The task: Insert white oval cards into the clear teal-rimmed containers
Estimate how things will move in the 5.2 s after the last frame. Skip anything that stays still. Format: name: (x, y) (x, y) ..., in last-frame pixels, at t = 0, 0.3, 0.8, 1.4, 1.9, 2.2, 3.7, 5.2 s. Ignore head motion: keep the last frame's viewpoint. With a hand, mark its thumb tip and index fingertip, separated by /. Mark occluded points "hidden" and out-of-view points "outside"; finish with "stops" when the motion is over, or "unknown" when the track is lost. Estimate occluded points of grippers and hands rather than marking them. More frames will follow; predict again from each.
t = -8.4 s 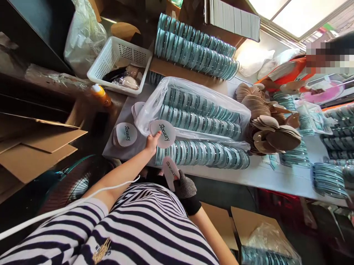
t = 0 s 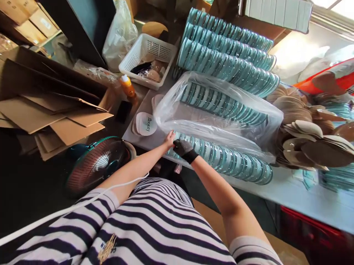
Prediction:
right hand: (174, 146)/(173, 146) (169, 160)/(168, 159) (186, 138)/(184, 135) (186, 141)/(184, 139) (186, 150)/(187, 147) (187, 144)/(186, 143) (195, 139)/(199, 139) (206, 146)/(204, 145)

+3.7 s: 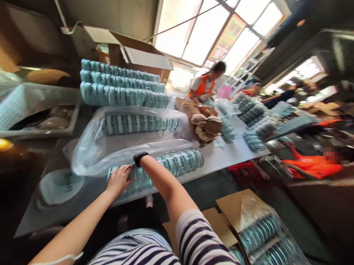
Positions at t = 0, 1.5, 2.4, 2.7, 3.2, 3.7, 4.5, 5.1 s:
left hand: (134, 175)/(136, 166) (147, 178)/(147, 163) (160, 174)/(158, 160) (160, 175)/(158, 162) (164, 174)/(162, 159) (168, 170)/(166, 159) (179, 167)/(175, 156) (180, 167)/(175, 155)
right hand: (135, 162)/(139, 160) (150, 162)/(149, 161) (161, 158)/(161, 157) (163, 172)/(162, 171) (170, 172)/(168, 171) unknown

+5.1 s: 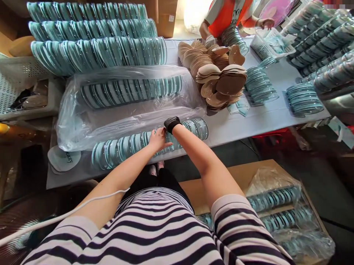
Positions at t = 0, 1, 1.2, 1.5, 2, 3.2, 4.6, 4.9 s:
left hand: (172, 142)/(167, 129) (181, 141)/(176, 126) (183, 139)/(178, 127) (182, 139)/(178, 127) (184, 139)/(179, 126) (193, 138)/(190, 125) (200, 138)/(198, 125) (200, 138)/(199, 124)
right hand: (165, 129)/(166, 127) (186, 129)/(186, 128) (179, 127)/(178, 125) (184, 135)/(182, 135) (191, 143)/(189, 143) (199, 141)/(197, 142) (204, 145)/(202, 145) (202, 149)/(200, 149)

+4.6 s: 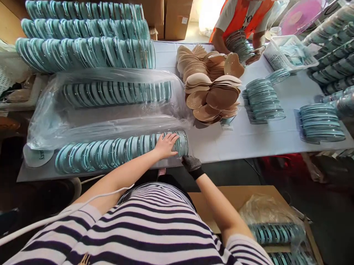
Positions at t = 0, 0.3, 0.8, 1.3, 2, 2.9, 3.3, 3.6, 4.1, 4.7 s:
stack of white oval cards: (39, 155) (39, 155) (39, 155) (50, 147) (48, 147) (51, 165) (50, 166) (48, 165) (43, 161) (35, 161)
left hand: (178, 153)/(179, 137) (177, 153)/(178, 136) (41, 152)/(33, 145) (45, 154)/(40, 149) (51, 155)/(43, 149) (15, 147)/outside (29, 143)/(7, 138) (27, 144)/(9, 138) (18, 162)/(30, 158) (12, 163)/(16, 159)
right hand: (183, 160)/(183, 159) (182, 163)/(181, 163) (96, 164)/(102, 164) (49, 146)/(48, 148) (38, 149)/(42, 146) (53, 163)/(54, 163) (52, 163)/(54, 164) (51, 163)/(52, 163) (51, 163)/(51, 159) (29, 160)/(39, 157)

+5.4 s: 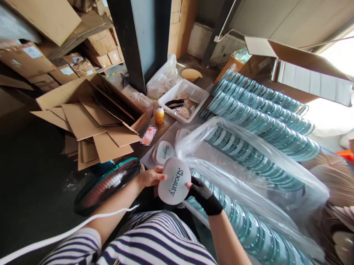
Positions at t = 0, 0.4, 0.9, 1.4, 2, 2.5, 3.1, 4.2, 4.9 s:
stack of white oval cards: (174, 181) (189, 178) (198, 202) (255, 225) (292, 252) (317, 258) (313, 257) (317, 260) outside
left hand: (170, 176)/(173, 174) (182, 179)/(183, 177) (195, 195)/(199, 191) (258, 232)/(249, 215) (299, 258)/(283, 238) (320, 262)/(311, 251) (315, 259)/(303, 245) (318, 263)/(307, 249) outside/(309, 261)
right hand: (186, 179)/(181, 177) (197, 185)/(193, 182) (216, 204)/(205, 196) (287, 240)/(266, 216) outside outside outside outside outside

